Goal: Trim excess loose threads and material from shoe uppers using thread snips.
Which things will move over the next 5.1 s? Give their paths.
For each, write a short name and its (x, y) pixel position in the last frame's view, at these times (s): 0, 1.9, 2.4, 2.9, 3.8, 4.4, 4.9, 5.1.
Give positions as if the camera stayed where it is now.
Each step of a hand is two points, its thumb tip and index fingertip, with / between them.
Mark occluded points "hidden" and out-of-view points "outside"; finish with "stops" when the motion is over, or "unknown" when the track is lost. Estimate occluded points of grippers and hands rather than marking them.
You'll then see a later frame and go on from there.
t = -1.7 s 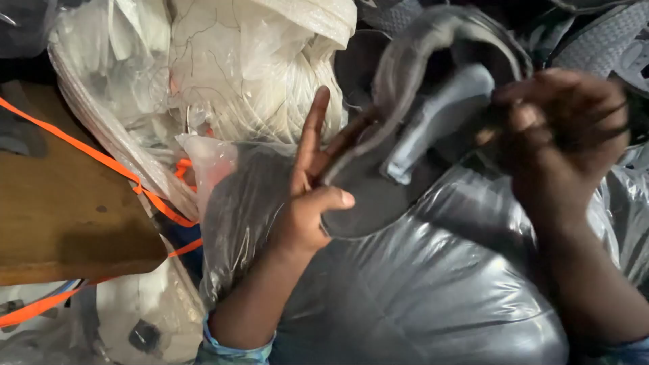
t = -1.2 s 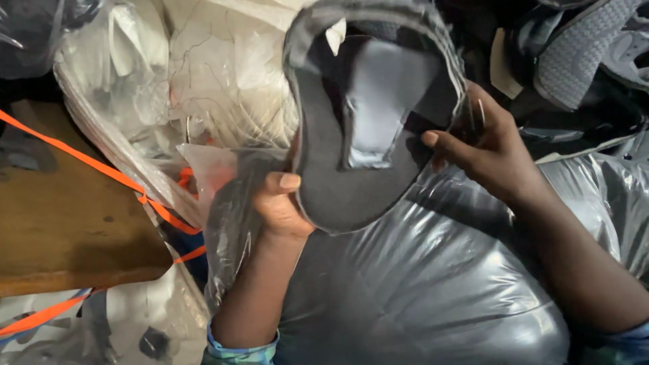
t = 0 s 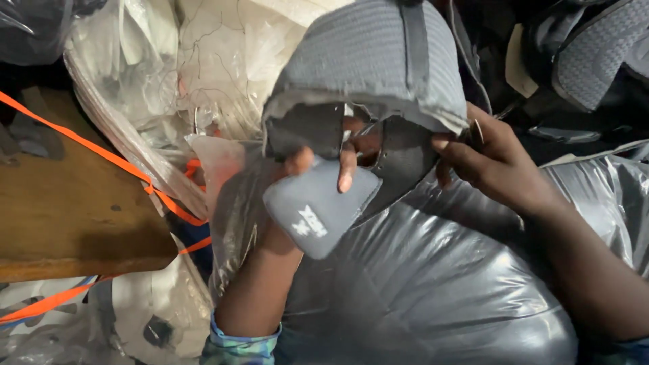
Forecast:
grey knit shoe upper: hidden hidden hidden hidden hidden outside (386, 9) (403, 1)
grey knit shoe upper: hidden hidden hidden hidden (433, 161) (401, 188) (380, 195) (389, 179)
left hand: (284, 145)/(358, 125) (366, 147)/(382, 122) (372, 150)/(384, 125) (424, 193)/(414, 172) (430, 65)/(419, 44) (382, 49)/(381, 23) (373, 98)/(369, 115) (377, 74)/(395, 62)

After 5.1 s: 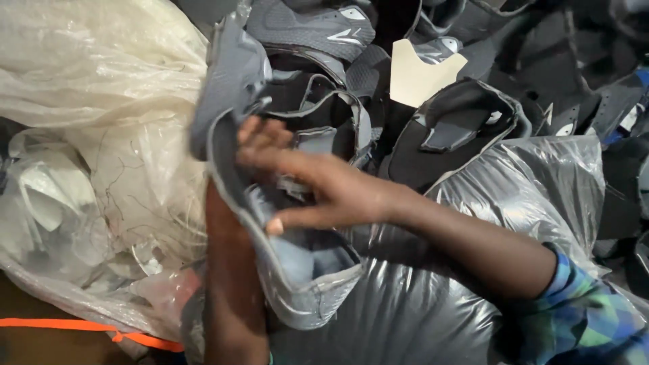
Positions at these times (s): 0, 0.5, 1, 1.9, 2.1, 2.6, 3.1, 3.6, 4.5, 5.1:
grey knit shoe upper: (231, 81) (272, 157) (303, 199) (326, 128) (330, 131) (309, 172) (301, 174) (300, 179) (323, 310) (303, 241)
grey knit shoe upper: (294, 243) (145, 110) (223, 95) (226, 141) (237, 149) (212, 161) (216, 148) (197, 139) (266, 124) (266, 124)
metal thread snips: hidden hidden hidden hidden hidden (278, 185) (280, 181) (281, 177) (349, 202) (377, 152)
left hand: (241, 151)/(257, 129) (200, 164)/(198, 148) (267, 210)/(262, 143) (196, 197)/(247, 133) (228, 182)/(248, 135) (252, 193)/(272, 155) (246, 200)/(265, 159) (236, 204)/(227, 140) (301, 222)/(317, 189) (215, 260)/(235, 186)
right hand: (272, 221)/(245, 148) (307, 159)/(280, 96) (305, 162)/(305, 138) (297, 184)/(280, 154) (287, 201)/(279, 174) (294, 202)/(286, 167) (281, 214)/(270, 179) (295, 183)/(287, 159) (352, 248)/(336, 204) (350, 174)/(348, 164)

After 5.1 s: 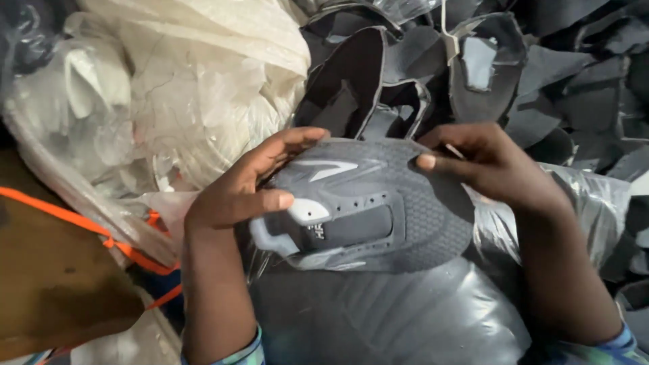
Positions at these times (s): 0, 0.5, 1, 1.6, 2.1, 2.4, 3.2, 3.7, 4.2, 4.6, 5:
grey knit shoe upper: (360, 208) (374, 220) (395, 226) (379, 203) (373, 202) (373, 203) (378, 213) (375, 210) (372, 212) stops
metal thread snips: (453, 151) (440, 175) (417, 158) (424, 157) (432, 161) (433, 161) (434, 159) (391, 208) (373, 220) (377, 202) (382, 179)
left hand: (289, 191)/(318, 135) (385, 215)/(363, 146) (385, 198)/(381, 175) (379, 202)/(360, 194) (381, 202)/(372, 202) (397, 238)/(372, 209) (383, 211)/(372, 216) (364, 188)/(361, 192) (368, 193)/(366, 192) (367, 189)/(365, 194) (363, 189)/(361, 198)
right hand: (422, 162)/(417, 155) (420, 186)/(418, 170) (397, 190)/(394, 174) (396, 179)/(421, 168) (414, 172)/(435, 177) (419, 175)/(432, 177) (412, 178)/(428, 133) (406, 223)/(382, 189) (383, 230)/(371, 218) (391, 227)/(377, 218) (386, 194)/(381, 165)

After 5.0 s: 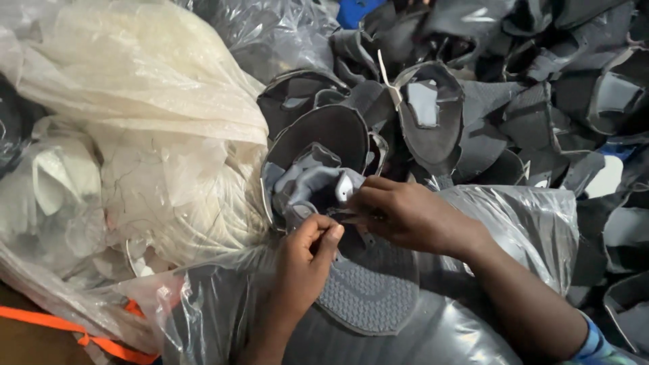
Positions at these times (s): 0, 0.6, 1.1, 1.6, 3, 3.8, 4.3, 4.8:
grey knit shoe upper: (353, 253) (355, 256) (359, 258) (376, 114) (324, 185) (310, 181) (312, 153) (338, 165)
metal thread snips: (355, 216) (349, 213) (354, 214) (470, 162) (389, 208) (414, 170) (408, 174) (413, 170)
left hand: (339, 229)/(339, 236) (341, 233)/(339, 235) (347, 233)/(343, 235) (300, 220)/(250, 180) (292, 214)/(296, 198) (259, 195)/(272, 180) (242, 203)/(295, 185) (250, 197)/(309, 182)
right hand: (361, 230)/(351, 202) (355, 218)/(344, 181) (365, 214)/(341, 185) (431, 155)/(435, 142) (372, 221)/(351, 213) (386, 189)/(373, 151) (380, 192)/(380, 173) (352, 241)/(343, 192)

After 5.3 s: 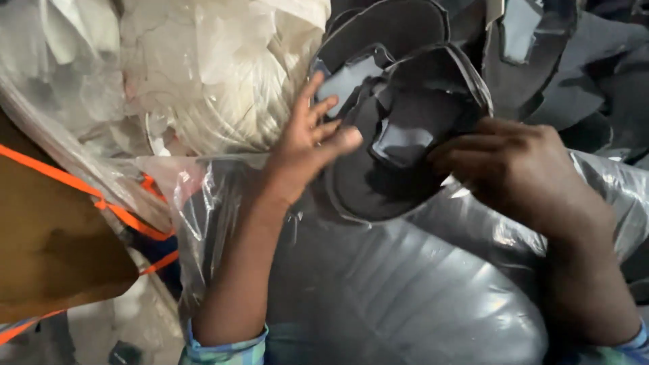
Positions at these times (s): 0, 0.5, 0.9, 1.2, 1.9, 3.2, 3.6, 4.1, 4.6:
grey knit shoe upper: (406, 137) (409, 106) (397, 127) (386, 144) (372, 157) (364, 156) (372, 164) (374, 163) (370, 158)
metal thread snips: (519, 120) (521, 118) (483, 114) (477, 122) (476, 140) (416, 129) (437, 135) (403, 182) (393, 185)
left hand: (346, 134)/(319, 78) (365, 140)/(353, 104) (359, 159)/(358, 98) (391, 155)/(378, 104) (396, 153)/(398, 150) (398, 160)/(405, 152) (349, 165)/(339, 132) (373, 187)/(368, 182) (382, 169)/(375, 166)
right hand: (458, 177)/(442, 164) (492, 114)/(501, 68) (457, 126)/(479, 81) (443, 138)/(437, 93) (438, 150)/(430, 97) (447, 152)/(436, 134) (435, 147)/(436, 121) (408, 195)/(406, 170) (406, 198)/(404, 175)

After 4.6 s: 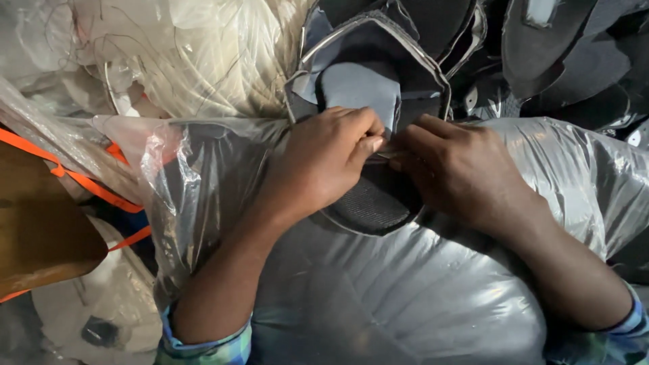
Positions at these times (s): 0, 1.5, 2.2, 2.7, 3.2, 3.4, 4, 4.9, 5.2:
grey knit shoe upper: (367, 124) (392, 58) (362, 77) (380, 85) (333, 76) (376, 80) (402, 81) (442, 54) (414, 38)
metal thread snips: (390, 155) (512, 79) (498, 87) (524, 80) (547, 73) (483, 112) (505, 108) (512, 86) (509, 91)
left hand: (381, 138)/(373, 134) (269, 64)/(314, 25) (246, 73)/(342, 35) (263, 95)/(353, 53) (220, 74)/(284, 25) (265, 67)/(343, 48) (294, 64)/(325, 57) (354, 151)/(373, 99) (317, 103)/(335, 56)
right hand: (405, 170)/(403, 145) (469, 83)/(478, 37) (443, 99)/(474, 53) (432, 134)/(417, 122) (520, 52)/(524, 12) (472, 88)/(469, 87) (473, 117)/(463, 70) (495, 61)/(486, 73) (495, 65)/(487, 71)

